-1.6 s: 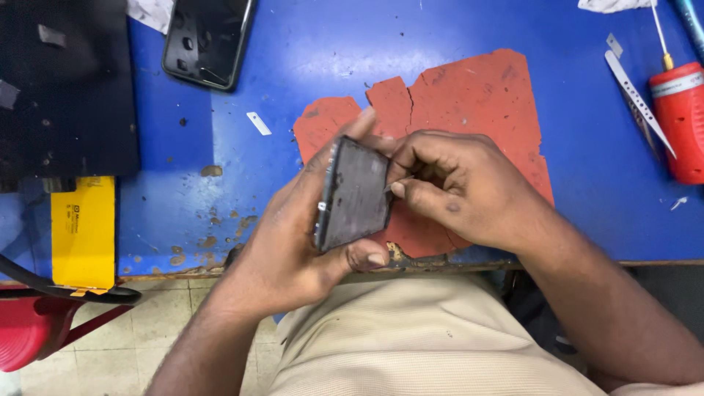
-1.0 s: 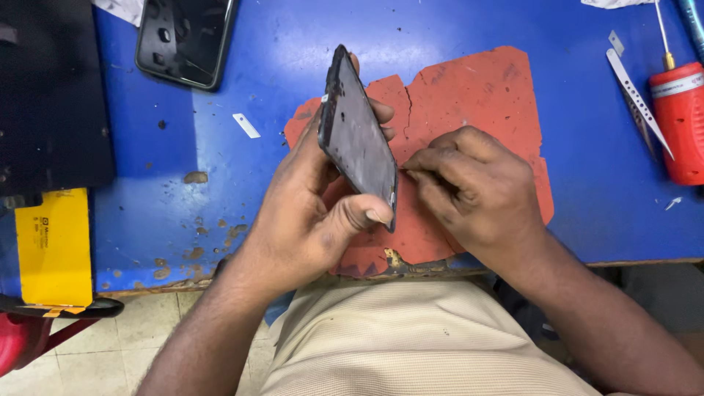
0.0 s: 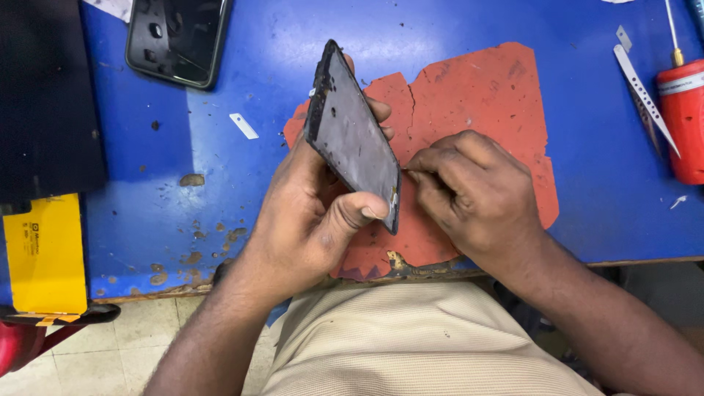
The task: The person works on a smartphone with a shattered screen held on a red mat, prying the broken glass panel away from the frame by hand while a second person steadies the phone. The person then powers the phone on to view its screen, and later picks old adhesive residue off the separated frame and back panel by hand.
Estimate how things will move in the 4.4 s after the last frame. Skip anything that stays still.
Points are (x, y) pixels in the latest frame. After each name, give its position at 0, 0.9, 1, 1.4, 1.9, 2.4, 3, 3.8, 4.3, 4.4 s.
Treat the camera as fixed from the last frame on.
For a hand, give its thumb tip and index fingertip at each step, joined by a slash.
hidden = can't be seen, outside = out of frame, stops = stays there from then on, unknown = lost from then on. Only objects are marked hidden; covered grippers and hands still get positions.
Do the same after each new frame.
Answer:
grey smartphone frame with black edges: (353, 136) (362, 169) (361, 170) (355, 163) (367, 217) (366, 215) (371, 227) (379, 234) stops
small thin metal scraping blade: (405, 168) (404, 170) (403, 176) (403, 171) (404, 184) (403, 190) (405, 189) (404, 187) (403, 209) (403, 198)
left hand: (384, 206)/(362, 114) (398, 256)/(363, 132) (400, 257)/(373, 143) (390, 250)/(359, 122) (413, 276)/(347, 145) (411, 275)/(345, 144) (415, 281)/(358, 147) (419, 279)/(368, 152) stops
right hand: (419, 178)/(418, 167) (418, 180)/(418, 167) (418, 182)/(418, 170) (417, 183)/(417, 170) (418, 189)/(418, 177) (415, 194)/(418, 182) (418, 195)/(419, 183) (416, 202)/(418, 188) (415, 214)/(418, 200) (417, 213)/(417, 200)

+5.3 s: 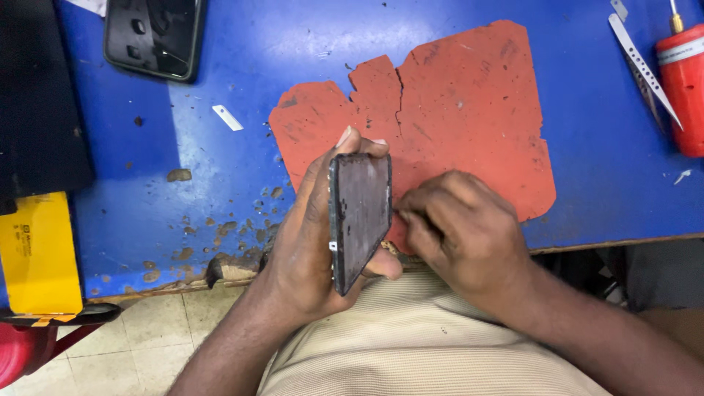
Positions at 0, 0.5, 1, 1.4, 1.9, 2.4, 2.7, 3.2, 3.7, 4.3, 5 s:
grey smartphone frame with black edges: (361, 216) (360, 217) (359, 217) (359, 215) (358, 218) (359, 219) (349, 220) (368, 229) (391, 253) (389, 226) (386, 219)
small thin metal scraping blade: (395, 209) (395, 217) (395, 216) (394, 212) (395, 216) (395, 222) (435, 173) (407, 178) (407, 183) (400, 162) (399, 161)
left hand: (410, 266)/(338, 141) (411, 269)/(336, 143) (410, 265)/(336, 144) (410, 268)/(335, 144) (409, 267)/(334, 146) (409, 271)/(337, 149) (408, 266)/(335, 177) (407, 255)/(357, 222) (415, 292)/(393, 293) (407, 264)/(396, 285) (387, 269)/(394, 276)
right hand: (408, 221)/(409, 206) (409, 222)/(408, 208) (410, 223)/(411, 209) (410, 222)/(410, 209) (408, 224)/(409, 212) (412, 229)/(414, 217) (451, 181)/(448, 172) (423, 188)/(423, 173) (420, 193)/(421, 178) (415, 168)/(415, 154) (415, 169)/(414, 154)

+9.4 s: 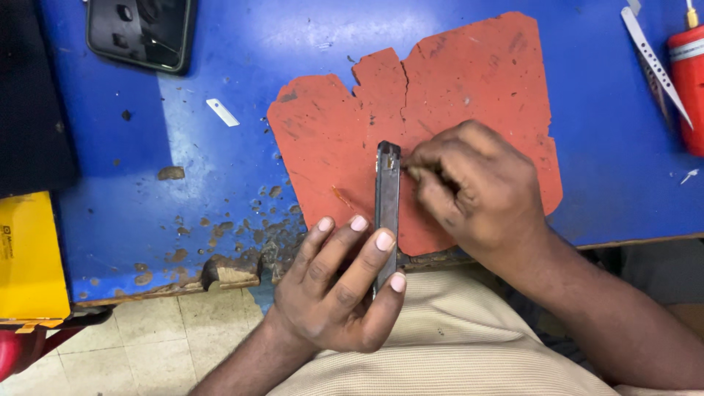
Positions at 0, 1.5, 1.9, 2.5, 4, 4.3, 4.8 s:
small thin metal scraping blade: (404, 166) (404, 175) (404, 179) (404, 182) (403, 208) (407, 213) (403, 227)
right hand: (419, 173)/(418, 161) (419, 186)/(421, 174) (419, 188)/(421, 176) (419, 192)/(420, 180) (416, 217)/(415, 203) (422, 220)/(423, 209) (415, 237)/(418, 221)

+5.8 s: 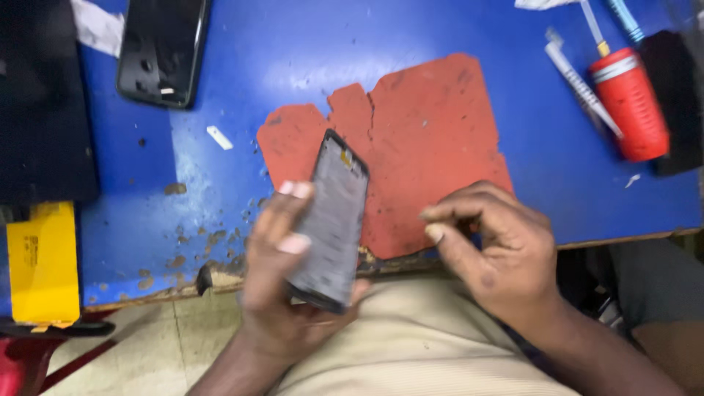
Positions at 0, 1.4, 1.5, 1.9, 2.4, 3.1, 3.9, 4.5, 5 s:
grey smartphone frame with black edges: (331, 222) (370, 181) (372, 184) (370, 170) (372, 188) (537, 158) (391, 185) (397, 180) (401, 180)
small thin metal scraping blade: (424, 221) hidden hidden (479, 156) (412, 177) (565, 140) (410, 153) (344, 189) (342, 190)
left hand: (369, 283)/(303, 240) (273, 134)/(400, 92) (274, 143)/(400, 98) (310, 195)/(328, 99) (335, 210)/(329, 120) (340, 233)/(308, 157) (337, 245)/(345, 209) (347, 248)/(350, 202) (344, 252)/(350, 205)
right hand: (435, 232)/(434, 216) (465, 179)/(463, 162) (469, 179)/(466, 161) (484, 160)/(487, 146) (427, 179)/(425, 167) (588, 136)/(594, 140) (426, 143)/(419, 136) (359, 190)/(357, 178) (355, 194)/(355, 180)

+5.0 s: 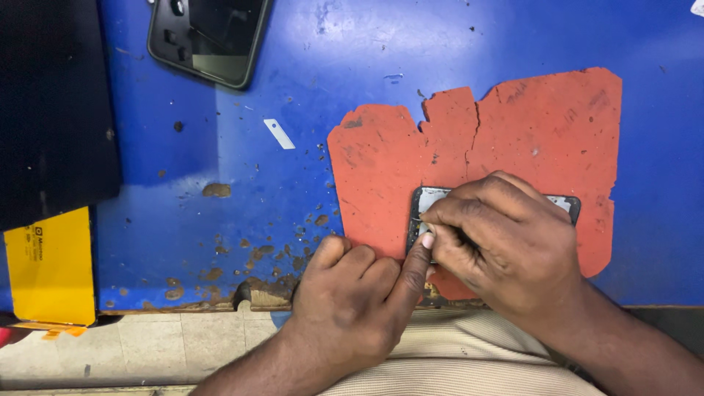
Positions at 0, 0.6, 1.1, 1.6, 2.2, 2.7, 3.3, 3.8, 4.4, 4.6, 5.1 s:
small thin metal scraping blade: (418, 221) (416, 220) (417, 217) (418, 211) (418, 213) (419, 215) (418, 209) (420, 206) (419, 201) (419, 209) (421, 198)
right hand: (432, 228)/(439, 214) (433, 225)/(440, 212) (432, 224)/(441, 211) (434, 221)/(439, 207) (433, 221)/(440, 207) (434, 221)/(441, 208) (437, 218)/(441, 202) (437, 218)/(442, 202) (438, 211)/(441, 198) stops

